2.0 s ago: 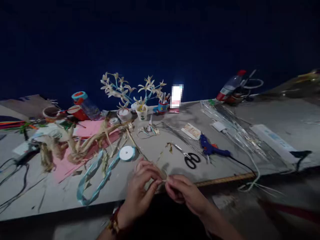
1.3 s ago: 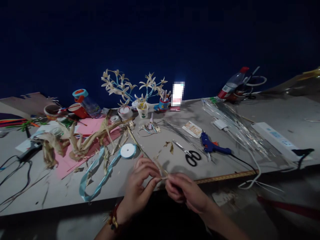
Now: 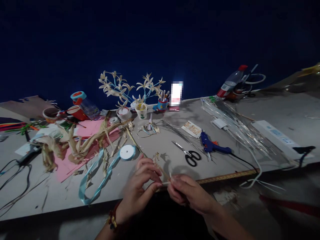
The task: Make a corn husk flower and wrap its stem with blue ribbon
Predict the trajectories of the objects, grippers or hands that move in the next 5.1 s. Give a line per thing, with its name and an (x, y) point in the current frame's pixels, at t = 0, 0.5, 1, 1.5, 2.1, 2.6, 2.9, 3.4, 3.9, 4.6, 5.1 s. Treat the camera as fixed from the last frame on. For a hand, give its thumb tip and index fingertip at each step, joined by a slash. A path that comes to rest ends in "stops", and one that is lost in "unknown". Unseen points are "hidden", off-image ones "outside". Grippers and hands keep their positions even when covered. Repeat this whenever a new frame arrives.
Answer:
black-handled scissors: (187, 155) (187, 155) (187, 155) (187, 155) (187, 155) (186, 153) (186, 155) (183, 160) (169, 162) (167, 162) (162, 179)
small corn husk strip: (166, 183) (153, 166) (140, 155) (138, 166) (147, 165) (142, 159) (138, 154) (141, 152) (153, 157) (145, 157) (143, 155)
thin wooden stick: (170, 175) (189, 133) (207, 124) stops
left hand: (160, 183)/(160, 186) (147, 173)/(147, 176) (144, 161)/(143, 162) (138, 166)/(137, 157) (143, 173)/(143, 173) (143, 171)/(142, 173) (140, 166)/(138, 166) (140, 162)/(141, 165) (154, 165)/(151, 168) (149, 162)/(147, 165) (147, 157)/(145, 161)
right hand: (169, 176)/(178, 198) (194, 137)/(189, 137) (160, 165)/(156, 159) (161, 169)/(166, 174) (184, 144)/(181, 142) (190, 156)/(190, 153) (193, 159)/(194, 157) (185, 164)/(184, 161) (154, 171)/(162, 164) (157, 176)/(162, 166) (162, 193)/(162, 187)

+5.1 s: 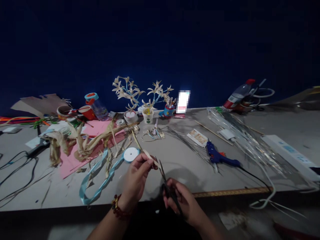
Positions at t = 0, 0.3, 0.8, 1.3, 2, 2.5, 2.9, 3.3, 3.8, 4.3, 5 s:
black-handled scissors: (167, 185) (166, 183) (166, 183) (166, 182) (166, 181) (170, 177) (170, 184) (170, 183) (169, 183) (170, 181) (176, 165)
small corn husk strip: (150, 157) (148, 156) (149, 157) (149, 156) (149, 155) (151, 157) (157, 158) (158, 158) (158, 158) (159, 160) (161, 167)
left hand: (154, 159)/(151, 163) (154, 160)/(151, 165) (155, 160)/(152, 164) (154, 159)/(151, 163) (154, 159)/(151, 164) (156, 162)/(154, 165) (160, 166)/(159, 172) (162, 168)/(159, 175) (162, 167)/(159, 175) (162, 167)/(159, 175) (162, 165)/(159, 172)
right hand: (167, 198)/(166, 194) (167, 196)/(166, 191) (167, 195)/(167, 194) (166, 193)/(168, 193) (162, 194)/(170, 194) (167, 189)/(173, 191) (171, 197)/(175, 195) (170, 199)/(175, 196) (166, 198)/(175, 196) (169, 196)/(175, 196) (163, 178)/(168, 170)

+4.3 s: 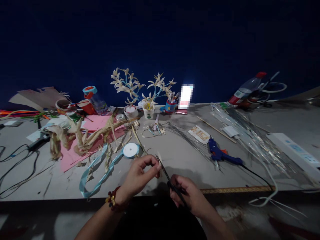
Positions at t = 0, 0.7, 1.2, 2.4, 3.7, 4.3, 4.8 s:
black-handled scissors: (169, 179) (176, 163) (174, 166) hidden (175, 170) (169, 184) (169, 184)
small corn husk strip: (158, 157) (160, 164) (159, 167) (159, 167) (156, 169) (155, 165) (155, 165)
right hand: (168, 194)/(174, 193) (162, 176)/(168, 167) (161, 179)/(167, 173) unknown

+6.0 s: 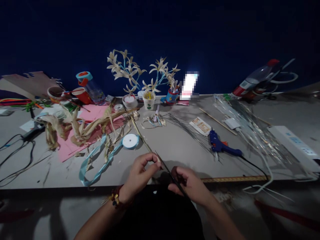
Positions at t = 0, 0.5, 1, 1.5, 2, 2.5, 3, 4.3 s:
black-handled scissors: (171, 175) (172, 176) (173, 176) (172, 174) (184, 151) (182, 148) stops
right hand: (165, 186)/(178, 183) (164, 189)/(179, 185) (166, 186)/(182, 184) (167, 184)/(176, 182) (183, 154)/(189, 153) (165, 171)/(164, 161) (162, 166)/(158, 163) (166, 164)/(163, 166)

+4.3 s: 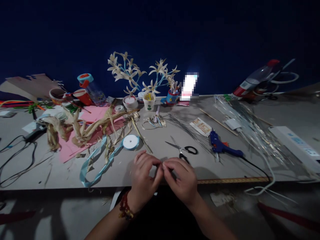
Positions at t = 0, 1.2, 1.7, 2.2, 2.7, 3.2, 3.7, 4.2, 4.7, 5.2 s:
small corn husk strip: (162, 163) (165, 166) (165, 169) (167, 168) (166, 169) (166, 169) (181, 158) (166, 166) (166, 164) (169, 164)
left hand: (160, 164)/(162, 166) (158, 168)/(164, 166) (159, 171)/(166, 174) (163, 170)/(168, 174) (162, 170)/(166, 175) (160, 171)/(163, 178) (156, 170)/(160, 177) (159, 168)/(163, 173) (158, 165)/(162, 165) (156, 165)/(161, 165)
right hand: (167, 165)/(163, 167) (171, 169)/(168, 171) (169, 170)/(166, 173) (172, 170)/(169, 172) (172, 169)/(168, 170) (173, 169)/(167, 169) (183, 162)/(178, 163) (168, 168)/(165, 167) (173, 162)/(171, 165) (173, 164)/(170, 166)

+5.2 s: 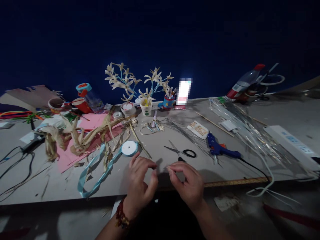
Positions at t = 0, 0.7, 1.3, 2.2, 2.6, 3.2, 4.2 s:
left hand: (154, 171)/(159, 170) (158, 173)/(161, 180) (158, 173)/(160, 179) (156, 172)/(158, 178) (158, 171)/(161, 174) (159, 170)/(162, 175) (158, 172)/(160, 179)
right hand: (171, 169)/(168, 171) (171, 168)/(167, 172) (167, 169)/(164, 172) (175, 166)/(172, 165) (165, 170)/(163, 174) (169, 169)/(167, 171) (169, 167)/(166, 170)

